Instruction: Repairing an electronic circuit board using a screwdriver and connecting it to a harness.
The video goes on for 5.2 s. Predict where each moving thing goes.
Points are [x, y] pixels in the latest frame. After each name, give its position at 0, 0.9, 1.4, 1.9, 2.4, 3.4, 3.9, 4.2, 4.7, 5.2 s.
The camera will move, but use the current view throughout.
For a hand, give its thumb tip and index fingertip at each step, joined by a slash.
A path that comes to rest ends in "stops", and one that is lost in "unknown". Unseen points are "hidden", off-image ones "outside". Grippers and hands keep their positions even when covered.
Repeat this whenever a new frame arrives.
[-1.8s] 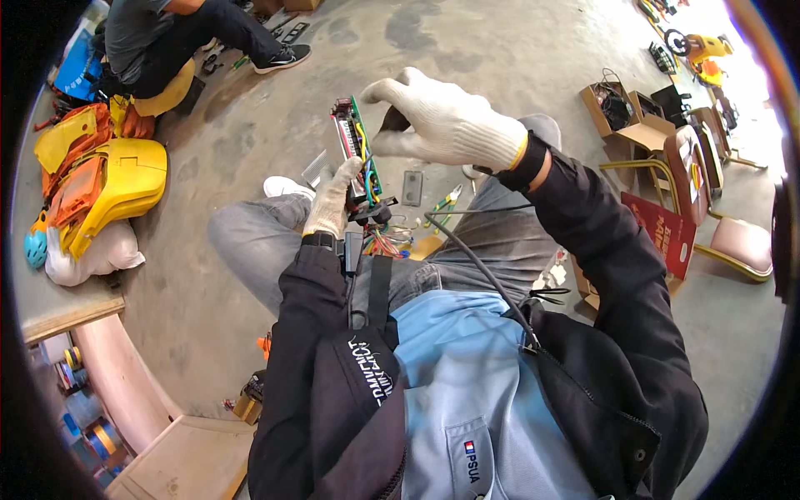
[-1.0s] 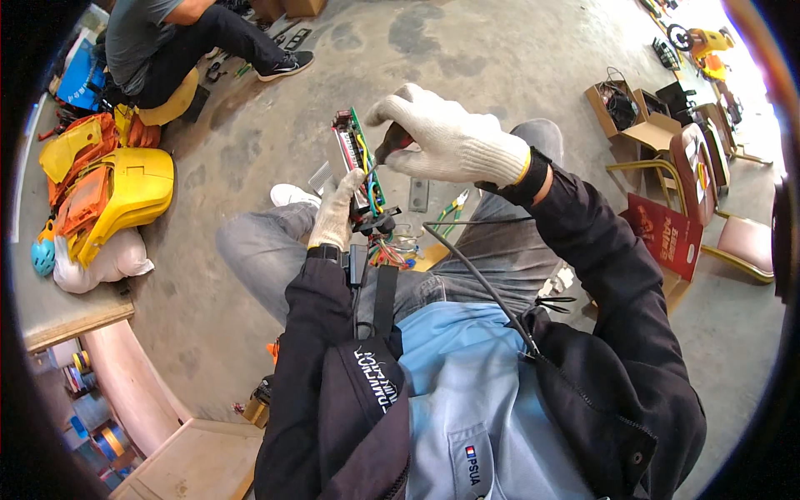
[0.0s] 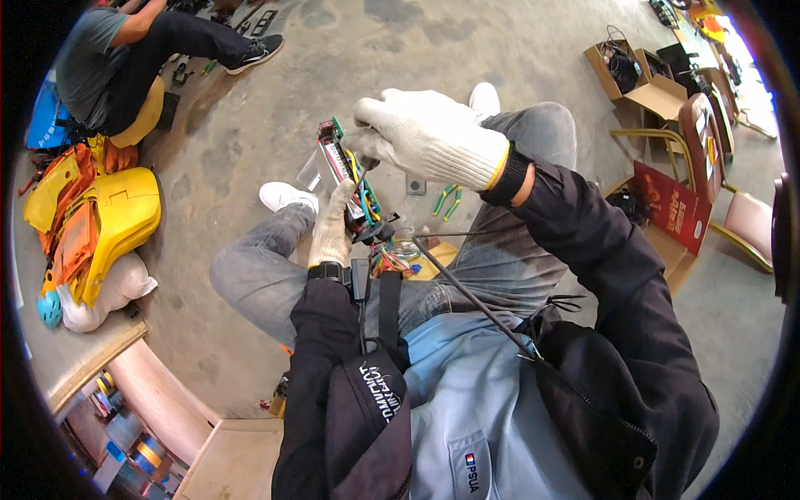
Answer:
circuit board with wire harness: [349, 177] [352, 178] [355, 175] [354, 175] [355, 173] [352, 172] [332, 180] [322, 176] [324, 171] [316, 154]
red and black screwdriver: [370, 160] [374, 108] [371, 89] [375, 95] [377, 84] [347, 100] [406, 70] [398, 106] [393, 143] hidden
white work glove: [331, 229] [333, 227] [335, 226] [334, 226] [335, 225] [334, 225] [331, 210] [327, 205] [332, 204] [332, 170]
white work glove: [431, 136] [425, 135] [435, 129] [434, 133] [432, 133] [452, 118] [462, 122] [436, 158] [429, 180] [392, 143]
left hand: [346, 184]/[349, 181] [350, 184]/[353, 184] [353, 185]/[355, 184] [352, 184]/[352, 184] [351, 184]/[353, 183] [351, 179]/[355, 182] [346, 178]/[343, 185] [342, 176]/[324, 192] [348, 170]/[319, 194] [311, 141]/[341, 136]
right hand: [385, 144]/[378, 122] [359, 147]/[359, 119] [366, 137]/[367, 116] [365, 141]/[364, 116] [369, 130]/[364, 110] [390, 118]/[384, 101] [422, 102]/[426, 118] [408, 154]/[416, 155] [410, 177]/[418, 174] [365, 138]/[359, 125]

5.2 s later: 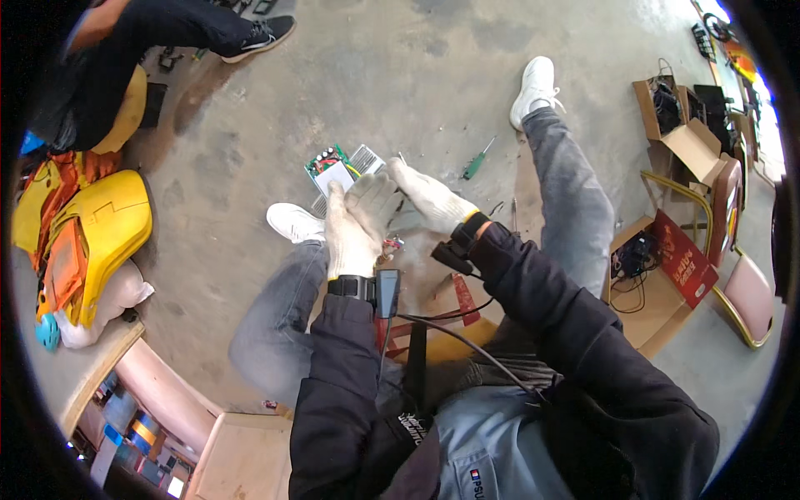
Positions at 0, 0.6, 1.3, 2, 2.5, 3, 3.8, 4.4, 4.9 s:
white work glove: [356, 225] [393, 272] [399, 297] [445, 235] [395, 275] stops
white work glove: [431, 197] [443, 209] [457, 163] [490, 185] [449, 233] [412, 266] [404, 297] [228, 225] [413, 265]
left hand: [329, 182]/[365, 175] [380, 207]/[405, 191] [431, 310]/[431, 271] [312, 283]/[320, 266] [377, 283]/[382, 266] [282, 257]/[309, 252] [278, 246]/[280, 261] [234, 242]/[251, 238] [373, 326]/[382, 302]
right hand: [399, 190]/[390, 168] [416, 193]/[417, 187] [461, 142]/[460, 142] [452, 199]/[452, 193] [417, 235]/[342, 243] [365, 295]/[309, 285] [366, 344]/[323, 307] [490, 349]/[458, 328] [503, 383]/[479, 370]

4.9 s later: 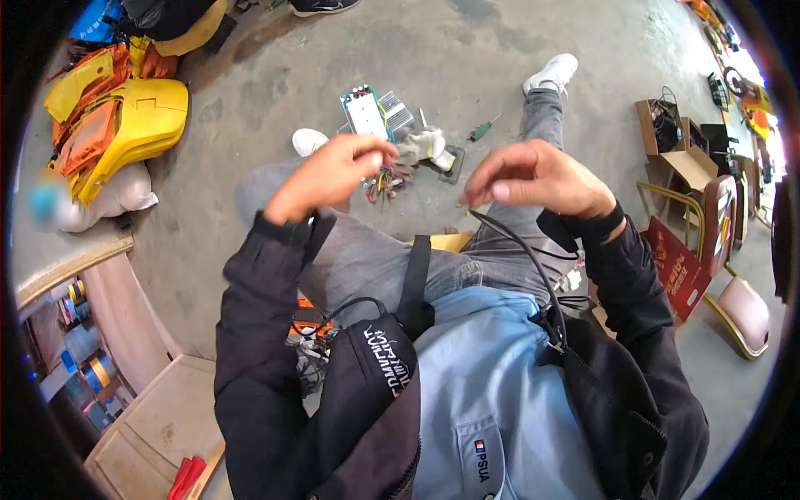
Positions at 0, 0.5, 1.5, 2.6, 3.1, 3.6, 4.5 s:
turquoise binder clip: hidden [351, 349] [358, 357] [355, 323] [362, 308] [364, 315] [379, 335]
left hand: [377, 166]/[390, 157] [271, 371]/[290, 382] [278, 403]/[298, 417] [371, 397]/[376, 362] [331, 428]/[323, 427] [243, 433]/[243, 422] [386, 383]/[373, 374]
right hand: [491, 189]/[468, 184] [435, 318]/[406, 301] [370, 361]/[361, 349] [365, 322]/[363, 321] [372, 300]/[367, 302] [378, 310]/[371, 307] [408, 332]/[390, 316]

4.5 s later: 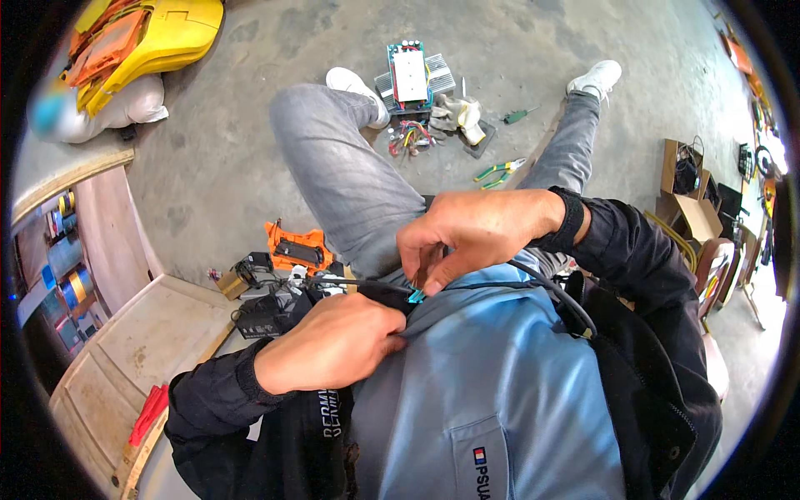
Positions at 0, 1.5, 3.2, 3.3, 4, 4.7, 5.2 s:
turquoise binder clip: [416, 296] [389, 289] [419, 279] stops
left hand: [395, 340]/[382, 329] [369, 303]/[368, 298] outside outside [319, 18]/[327, 11] [312, 89]/[323, 56] [313, 236]/[341, 160]
right hand: [433, 296]/[417, 276] [413, 300]/[404, 270] [253, 142]/[262, 64] [256, 155]/[261, 76] [297, 90]/[321, 51] [312, 147]/[326, 97] [387, 76]/[411, 54]

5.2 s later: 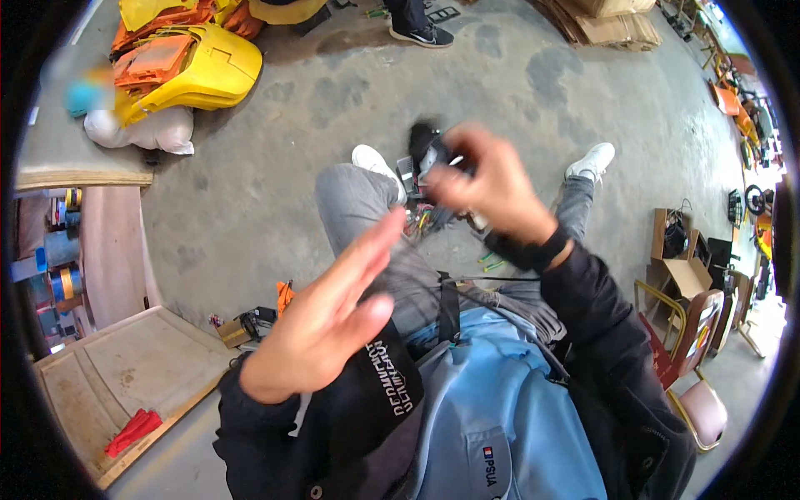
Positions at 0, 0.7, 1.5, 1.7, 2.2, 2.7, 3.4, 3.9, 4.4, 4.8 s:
left hand: [379, 301]/[401, 245] [268, 333]/[284, 326] [180, 335]/[197, 290] [343, 362]/[336, 314] [374, 424]/[376, 408] [356, 431]/[372, 404] [343, 449]/[361, 447] [369, 427]/[376, 391] [403, 444]/[405, 426] [353, 463]/[357, 461]
right hand: [435, 177]/[451, 158] [559, 123]/[555, 93] [443, 330]/[445, 306] [430, 363]/[432, 336] [453, 381]/[455, 359] [434, 377]/[437, 357] [407, 356]/[412, 348] [408, 346]/[412, 336] stops

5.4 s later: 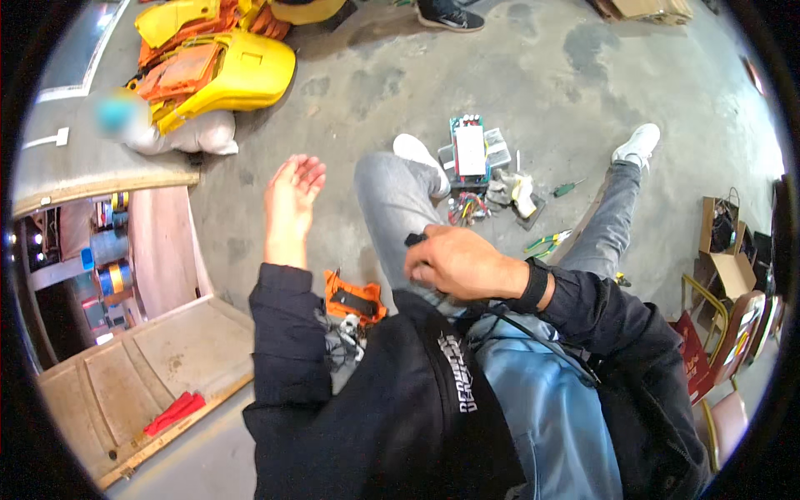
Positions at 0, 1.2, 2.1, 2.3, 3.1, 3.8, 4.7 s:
left hand: [300, 155]/[308, 155] [413, 155]/[410, 144] [409, 209]/[398, 183] [408, 202]/[396, 178] [397, 190]/[389, 166] [384, 169]/[390, 152] [370, 250]/[377, 246]
right hand: [422, 278]/[418, 276] [405, 178]/[410, 167] [416, 232]/[421, 211] [414, 238]/[416, 218] [422, 213]/[427, 205] [404, 257]/[397, 222] [499, 172]/[493, 162]

